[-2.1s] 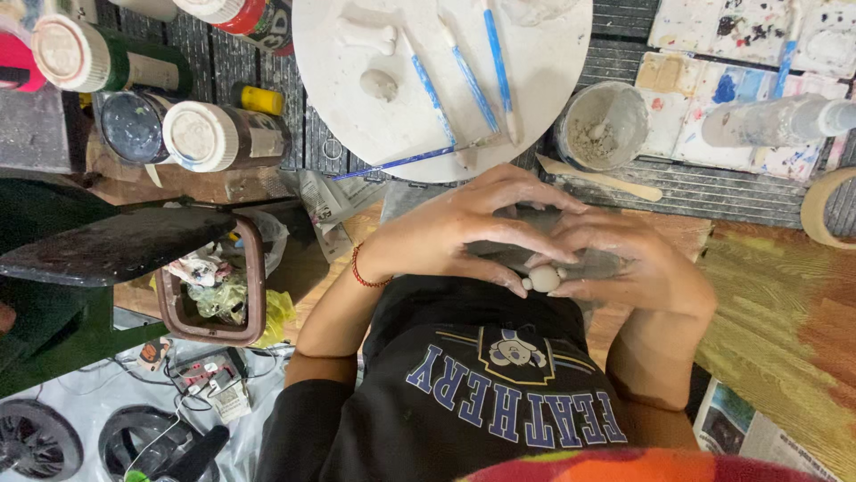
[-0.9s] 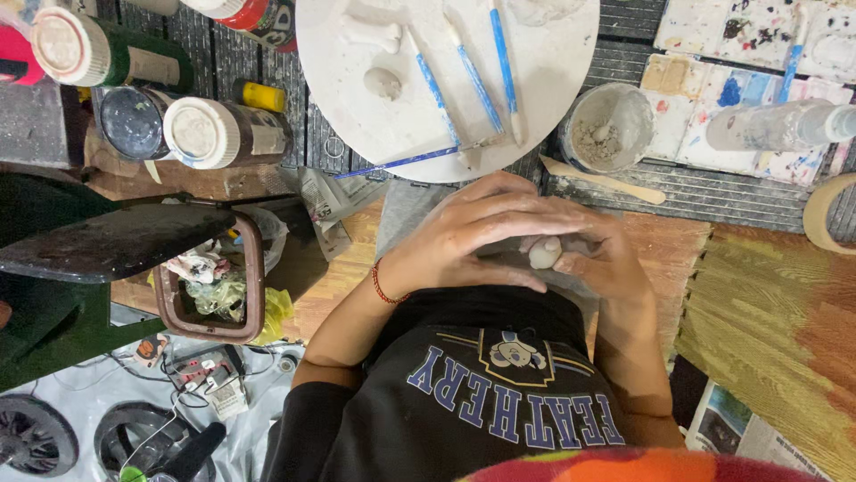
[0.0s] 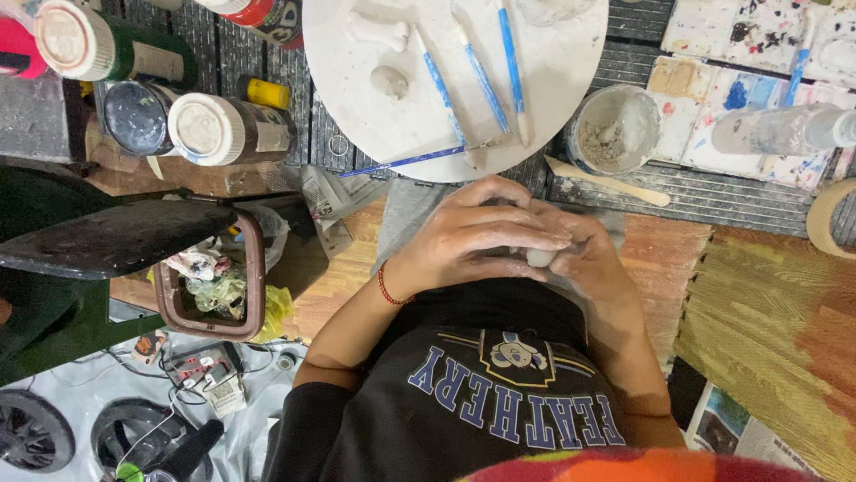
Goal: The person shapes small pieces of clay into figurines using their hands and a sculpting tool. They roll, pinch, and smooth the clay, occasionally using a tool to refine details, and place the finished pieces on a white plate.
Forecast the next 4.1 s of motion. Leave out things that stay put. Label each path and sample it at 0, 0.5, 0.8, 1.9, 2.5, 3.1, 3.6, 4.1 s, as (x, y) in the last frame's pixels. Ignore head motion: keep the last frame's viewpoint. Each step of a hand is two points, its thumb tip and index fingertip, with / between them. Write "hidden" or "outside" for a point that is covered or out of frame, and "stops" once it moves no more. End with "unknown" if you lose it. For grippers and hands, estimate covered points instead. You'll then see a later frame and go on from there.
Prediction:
round gray clay figurine: (540, 256) (529, 238) (521, 239) (529, 246) (529, 234) (508, 213) (501, 206) (474, 193)
left hand: (532, 281)/(555, 241) (519, 271)/(494, 179) (474, 217)/(518, 199) (509, 268)/(531, 221) (511, 237)/(536, 215) (472, 185)/(535, 138) (451, 194)/(516, 132) (471, 217)/(473, 160)
right hand: (560, 266)/(529, 234) (520, 263)/(517, 224) (513, 259)/(528, 222) (504, 245)/(520, 226) (501, 250)/(519, 210) (493, 236)/(515, 194) (499, 226)/(512, 192) (480, 215)/(476, 176)

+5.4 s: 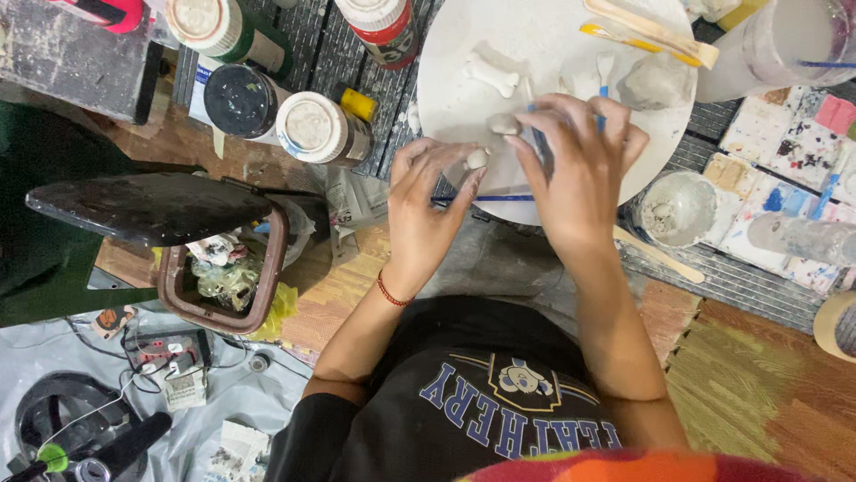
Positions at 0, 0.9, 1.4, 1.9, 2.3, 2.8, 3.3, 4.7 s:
round gray clay figurine: (475, 159) (510, 156) (635, 99) (654, 89) (614, 108) (544, 119) (513, 129) (495, 185)
round white turntable plate: (555, 96) (555, 96) (555, 96) (555, 96) (555, 96) (555, 96) (565, 125) (553, 117)
left hand: (479, 174)/(468, 150) (508, 174)/(507, 138) (640, 118)/(659, 72) (650, 122)/(664, 75) (619, 128)/(626, 93) (549, 134)/(550, 102) (517, 145)/(514, 109) (499, 205)/(501, 170)
right hand: (507, 144)/(522, 119) (555, 178)/(556, 164) (613, 195)/(620, 180) (642, 198)/(658, 180) (639, 216)/(658, 193) (621, 223)/(643, 217) (599, 227)/(620, 216) (539, 242)/(563, 245)

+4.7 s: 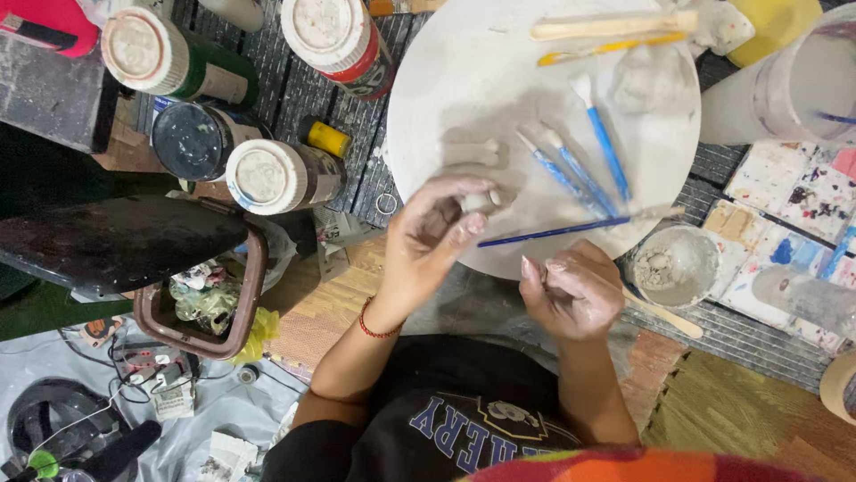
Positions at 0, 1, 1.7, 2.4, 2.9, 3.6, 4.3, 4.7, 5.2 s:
round gray clay figurine: (479, 202) (489, 225) (489, 232) stops
left hand: (481, 226)/(485, 188) (485, 244)/(489, 217) (485, 270)/(486, 214) (530, 314)/(538, 280) (551, 353)/(561, 317) (596, 210)/(703, 211) (595, 206)/(710, 211) (586, 207)/(693, 197) (577, 194)/(675, 172)
right hand: (526, 261)/(550, 268) (526, 248)/(559, 246) (519, 265)/(545, 262) (524, 295)/(569, 282) (555, 330)/(574, 306) (587, 374)/(607, 293) (594, 364)/(599, 277) (588, 373)/(605, 281) (548, 387)/(560, 300)

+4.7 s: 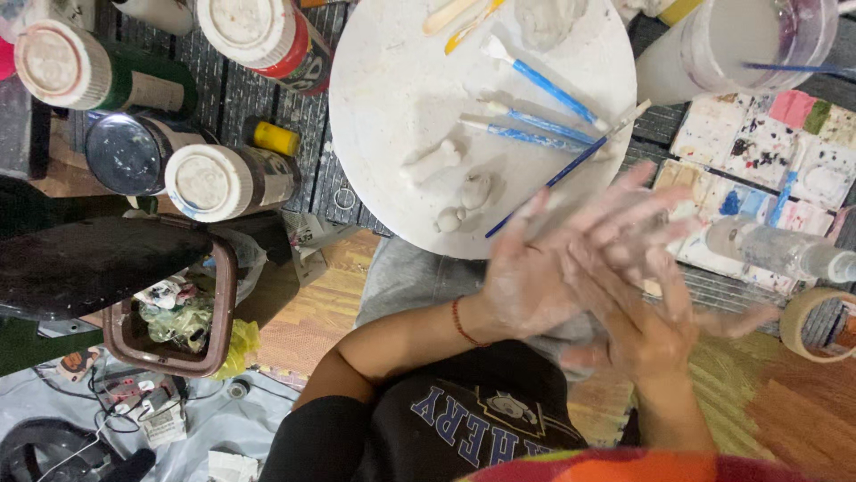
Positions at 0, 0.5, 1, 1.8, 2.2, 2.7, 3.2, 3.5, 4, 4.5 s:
tiny clay ball: hidden hidden (555, 264) (553, 275) (613, 299) (614, 310) (616, 308) (614, 313) (618, 321) (611, 328)
left hand: (541, 181)/(648, 161) (530, 170)/(628, 138) (520, 177)/(604, 138) (520, 181)/(607, 146) (593, 287)/(619, 271) (604, 313)/(612, 301) (603, 322)/(620, 298) (601, 312)/(615, 304) (601, 320)/(620, 308) (594, 335)/(609, 316)
right hand: (559, 350)/(572, 255) (522, 367)/(528, 279) (549, 283)/(570, 260) (544, 289)/(566, 267) (593, 303)/(609, 290) (628, 307)/(661, 305) (613, 317)/(647, 311) (602, 334)/(627, 319) (609, 316)/(637, 330) (596, 345)/(620, 330)

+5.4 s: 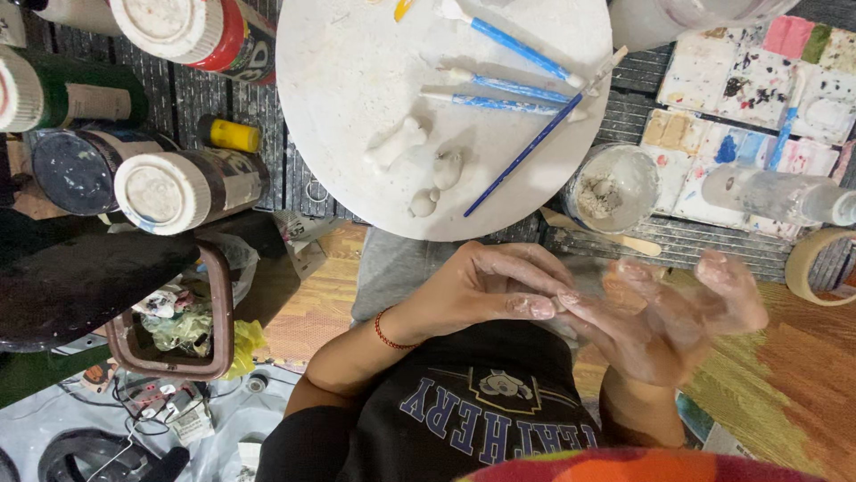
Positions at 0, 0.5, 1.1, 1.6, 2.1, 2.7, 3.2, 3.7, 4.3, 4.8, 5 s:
tiny clay ball: (558, 305) hidden hidden (472, 245) (438, 221) (439, 218) (457, 242) hidden hidden hidden hidden
left hand: (542, 314)/(560, 298) (519, 300)/(535, 279) (507, 305)/(518, 288) (409, 236)/(385, 196) (412, 225)/(400, 195) (408, 227)/(398, 194) (408, 241)/(392, 209) (468, 314)/(478, 297) (482, 311)/(492, 293) (485, 317)/(503, 292) (487, 311)/(493, 297)
right hand: (561, 301)/(571, 307) (529, 307)/(545, 298) (511, 309)/(532, 295) (470, 254)/(485, 244) (434, 231)/(448, 218) (437, 231)/(448, 218) (452, 249)/(470, 237) (475, 311)/(504, 294) (503, 322)/(504, 287) stops

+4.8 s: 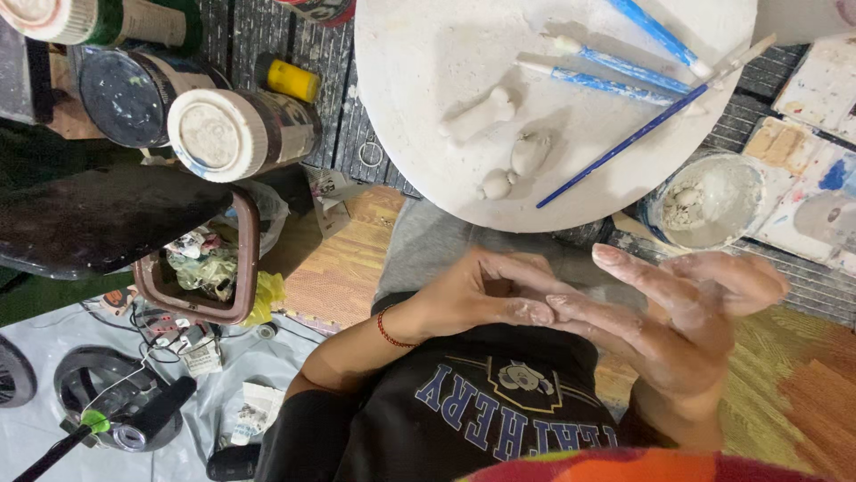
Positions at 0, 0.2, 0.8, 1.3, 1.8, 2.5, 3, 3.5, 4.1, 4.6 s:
round gray clay figurine: (496, 183) (496, 183) (496, 183) (496, 183) (496, 183) (493, 194) (493, 202) (505, 228) (514, 234) (522, 232)
tiny clay ball: hidden hidden hidden hidden (540, 263) (551, 238) (549, 238) (541, 253) (567, 270) (584, 270)
left hand: (538, 321)/(560, 298) (541, 316)/(549, 301) (537, 312)/(547, 294) (533, 302)/(545, 285) (477, 244)/(468, 210) (498, 225)/(502, 188) (509, 225)/(489, 175) (521, 256)/(501, 206) (532, 270)/(521, 217) (522, 255)/(528, 211)
right hand: (558, 334)/(564, 296) (560, 336)/(568, 298) (545, 323)/(559, 275) (538, 293)/(557, 287) (535, 266)/(557, 260) (547, 239)/(560, 225) (543, 243)/(568, 227) (533, 256)/(560, 243) (559, 267)/(585, 258) (577, 272)/(608, 273)

